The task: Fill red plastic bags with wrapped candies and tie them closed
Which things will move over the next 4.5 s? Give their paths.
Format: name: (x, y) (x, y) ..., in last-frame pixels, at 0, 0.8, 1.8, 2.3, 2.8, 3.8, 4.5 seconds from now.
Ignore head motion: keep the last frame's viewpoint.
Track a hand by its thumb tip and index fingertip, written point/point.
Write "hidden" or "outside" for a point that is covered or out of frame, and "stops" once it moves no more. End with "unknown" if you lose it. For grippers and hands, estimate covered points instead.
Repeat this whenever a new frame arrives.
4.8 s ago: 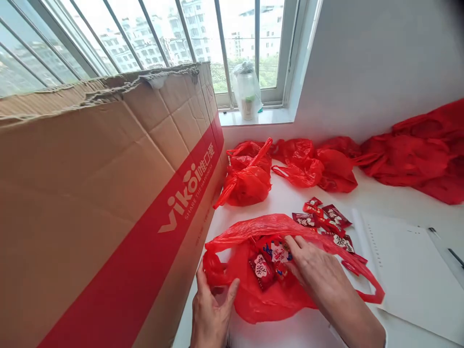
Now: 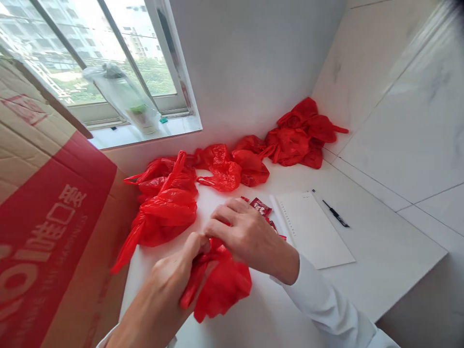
red plastic bag of candies: (221, 280) (220, 290) (151, 268) (156, 261) stops
red plastic bag: (251, 168) (251, 168) (251, 168) (251, 168) (254, 168) (213, 329) (209, 319)
left hand: (203, 264)/(208, 261) outside unknown
right hand: (219, 230)/(212, 239) (237, 241)/(238, 246) (149, 255)/(126, 259) (245, 177)/(247, 161) (275, 168)/(270, 161) (277, 292)/(263, 297) (261, 262)/(264, 269)

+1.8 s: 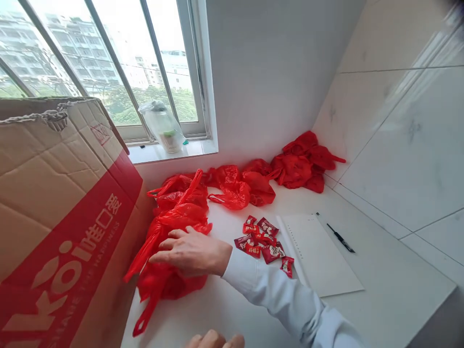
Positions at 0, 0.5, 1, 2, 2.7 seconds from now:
red plastic bag of candies: (170, 276) (176, 268) stops
red plastic bag: (259, 189) (259, 189) (268, 187) (238, 333) (234, 323)
right hand: (172, 260)/(152, 263) (256, 195)/(258, 180) (285, 188)/(280, 181) (292, 310)/(279, 313) (276, 277)/(279, 284)

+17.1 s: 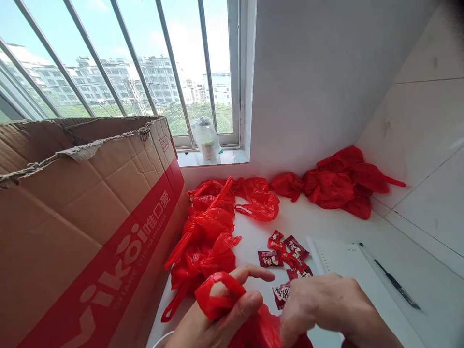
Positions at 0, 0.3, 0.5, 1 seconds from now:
red plastic bag: (255, 327) (259, 330) (269, 318) (258, 322)
left hand: (252, 293)/(260, 290) (257, 330)/(250, 347) (256, 298)/(257, 316) (240, 278)/(247, 302)

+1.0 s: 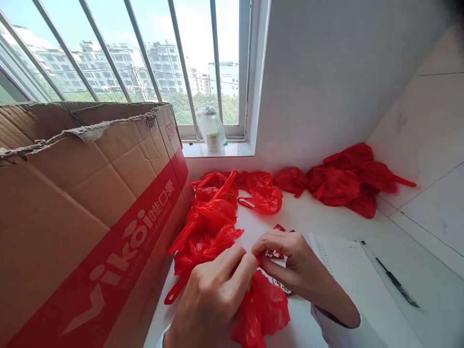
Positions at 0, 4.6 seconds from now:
red plastic bag: (260, 307) (174, 298)
red plastic bag: (334, 185) (312, 266)
left hand: (242, 266)/(250, 289) (252, 272)/(255, 271)
right hand: (266, 259)/(255, 265) (329, 244)/(339, 251)

